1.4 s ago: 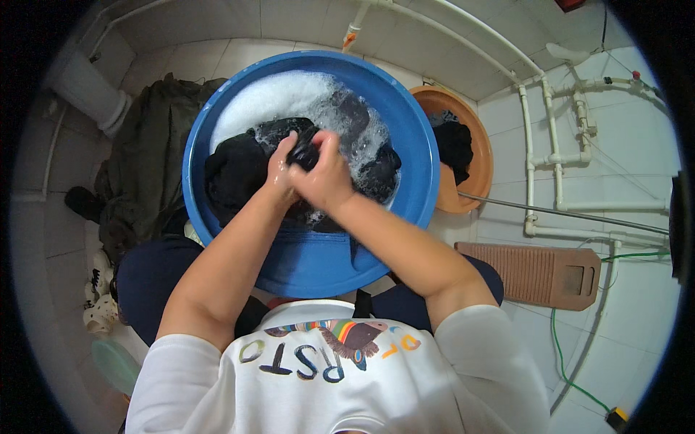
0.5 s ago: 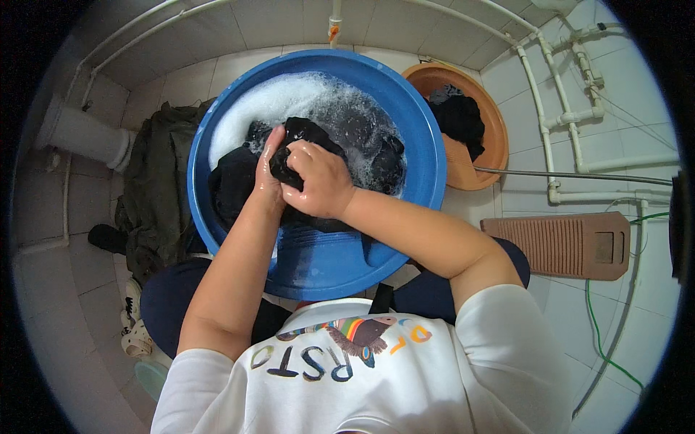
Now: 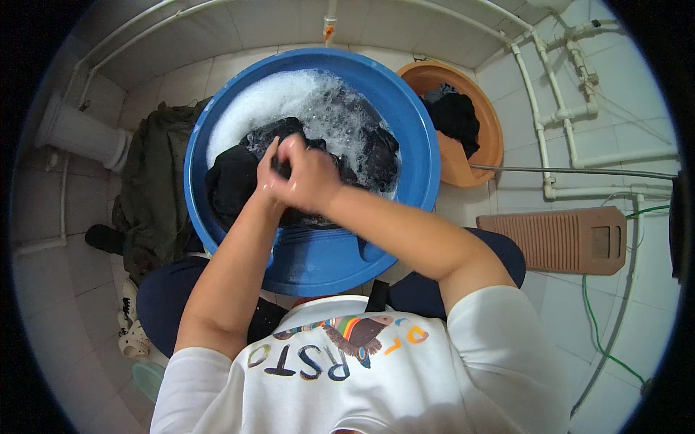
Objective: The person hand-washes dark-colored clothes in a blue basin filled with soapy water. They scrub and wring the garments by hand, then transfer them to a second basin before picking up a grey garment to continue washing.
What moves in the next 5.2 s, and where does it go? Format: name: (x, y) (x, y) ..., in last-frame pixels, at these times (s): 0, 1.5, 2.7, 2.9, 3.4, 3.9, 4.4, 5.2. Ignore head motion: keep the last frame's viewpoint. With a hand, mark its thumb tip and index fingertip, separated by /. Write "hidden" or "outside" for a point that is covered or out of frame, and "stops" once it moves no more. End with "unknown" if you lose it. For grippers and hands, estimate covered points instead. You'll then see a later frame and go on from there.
wet black garment: (291, 163) (300, 172) (300, 174) (287, 170) (320, 176) (290, 169) (311, 179) (312, 180)
left hand: (281, 139)/(302, 136) (292, 142)/(309, 143) (290, 143)/(305, 144) (283, 141)/(299, 143) (316, 143)/(309, 138) (291, 134)/(308, 139) (291, 139)/(311, 141) (265, 187)/(258, 169)
right hand: (275, 164)/(292, 142) (296, 136)/(313, 142) (290, 148)/(304, 144) (277, 175)/(290, 166) (350, 131)/(367, 126) (283, 188)/(298, 180) (303, 140)/(322, 145) (356, 160)/(363, 142)

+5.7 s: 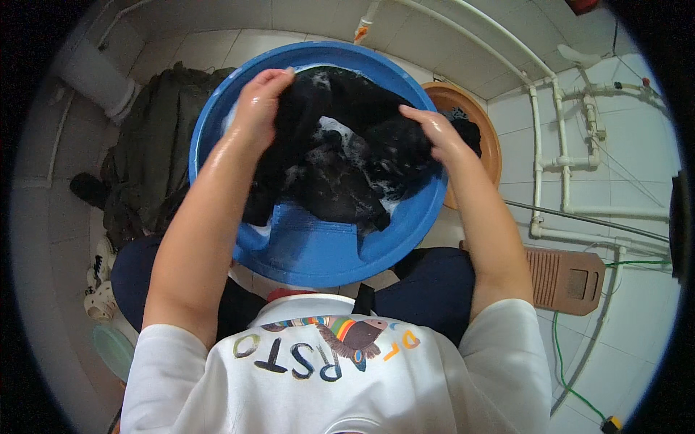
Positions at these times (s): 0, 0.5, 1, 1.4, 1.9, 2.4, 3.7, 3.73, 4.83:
wet black garment: (331, 152) (323, 174) (324, 159) (332, 148) (318, 163) (323, 155) (306, 166) stops
left hand: (298, 77)/(299, 79) (331, 129)/(324, 113) (313, 90)/(311, 94) (301, 101)/(324, 107) (306, 119)/(322, 129) (310, 125)/(304, 111) (299, 108)/(311, 109) (290, 105)/(308, 109) (256, 163)/(245, 126)
right hand: (400, 109)/(398, 120) (355, 140)/(357, 139) (355, 113)/(356, 104) (281, 176)/(277, 164) (363, 104)/(370, 113) (350, 117)/(359, 107) (313, 126)/(322, 122) (297, 140)/(307, 134) (328, 132)/(333, 110)

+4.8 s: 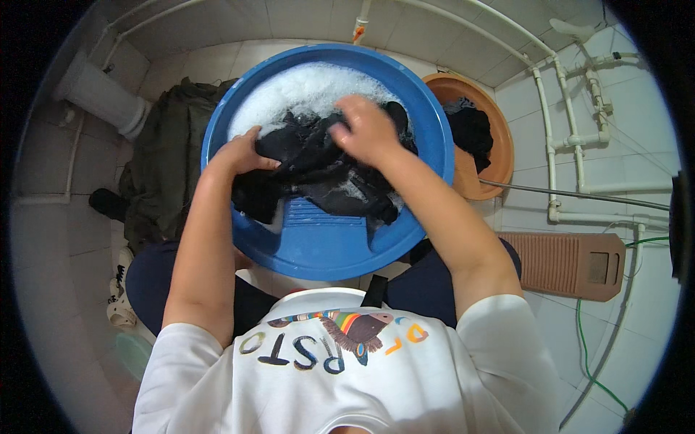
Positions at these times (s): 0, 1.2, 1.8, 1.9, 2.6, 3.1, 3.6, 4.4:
wet black garment: (317, 163) (334, 158) (336, 155) (335, 157) (321, 165) (326, 155) (309, 170) (323, 165)
left hand: (271, 163)/(258, 129) (325, 122)/(310, 115) (322, 143)/(310, 114) (322, 145)/(312, 106) (262, 136)/(274, 120) (285, 145)/(311, 149) (304, 143)/(318, 148) (343, 235)/(353, 226)
right hand: (337, 129)/(340, 107) (334, 131)/(340, 106) (330, 113)/(352, 105) (325, 133)/(346, 122) (369, 146)/(380, 133) (277, 216)/(290, 199) (306, 153)/(321, 155) (363, 157)/(391, 141)

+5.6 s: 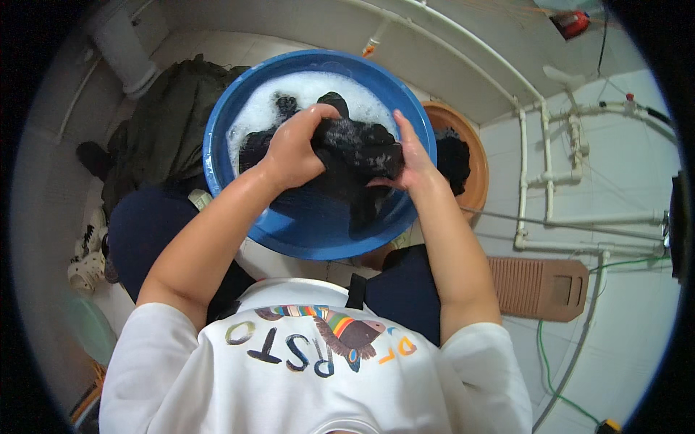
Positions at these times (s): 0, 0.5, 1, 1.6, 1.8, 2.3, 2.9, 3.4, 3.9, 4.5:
wet black garment: (342, 157) (333, 166) (337, 176) (334, 163) (335, 157) (321, 165) (320, 164) (330, 162) (323, 180) (333, 177)
left hand: (327, 146)/(336, 113) (329, 173)/(329, 163) (339, 181)/(353, 135) (312, 153)/(327, 133) (315, 167)/(324, 130) (314, 184)/(324, 154) (274, 156)/(281, 133) (318, 144)/(319, 143) (332, 163)/(322, 153) (339, 225)/(338, 180)
right hand: (398, 112)/(362, 132) (356, 135)/(360, 144) (365, 155)/(377, 161) (354, 115)/(356, 128) (354, 112)/(354, 114) (316, 142)/(322, 130) (388, 135)/(384, 136) (302, 227)/(304, 218) (285, 241)/(284, 229) (379, 140)/(394, 130)

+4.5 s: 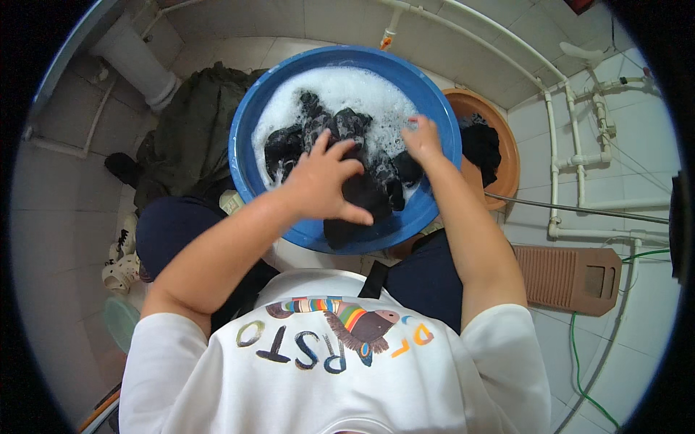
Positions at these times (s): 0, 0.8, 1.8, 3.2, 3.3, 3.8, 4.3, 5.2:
wet black garment: (353, 168) (372, 152) (349, 138) (352, 169) (348, 170) (345, 160) (330, 117) (330, 122)
left hand: (362, 216)/(358, 171) (352, 199)/(338, 173) (325, 71)/(297, 65) (353, 145)/(357, 127) (355, 151)/(357, 139) (353, 145)/(357, 122) (308, 63)/(334, 67) (288, 44)/(325, 59)
right hand: (399, 129)/(414, 118) (442, 46)/(432, 40) (413, 80)/(405, 73) (377, 95)/(383, 103) (362, 105)/(372, 110) (331, 93)/(344, 73) (326, 155)/(349, 84) (373, 69)/(374, 68)

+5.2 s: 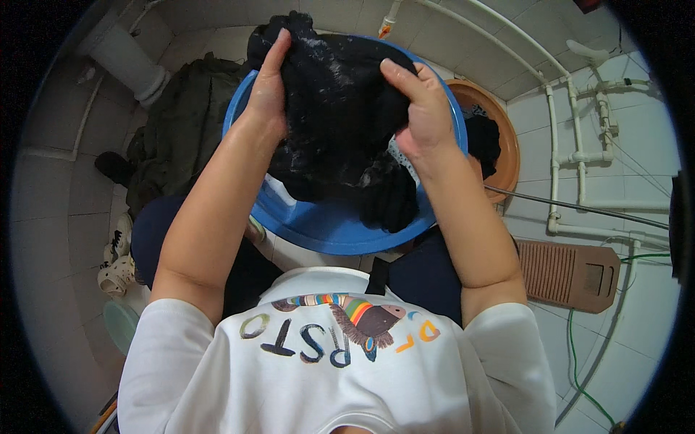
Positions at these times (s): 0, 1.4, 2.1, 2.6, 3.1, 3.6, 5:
wet black garment: (335, 119) (366, 153) (340, 201) (346, 192) (347, 188) (401, 161) (498, 154)
left hand: (289, 33)/(329, 49) (343, 120)/(327, 83) (338, 145)/(342, 107) (331, 123)/(330, 128) (314, 112)/(316, 130) (350, 83)/(337, 95) (253, 34)/(255, 34)
right hand: (385, 64)/(385, 62) (411, 82)/(389, 87) (350, 167)/(362, 167) (350, 154)/(369, 130) (357, 151)/(380, 132) (407, 110)/(408, 98) (407, 149)/(403, 128)

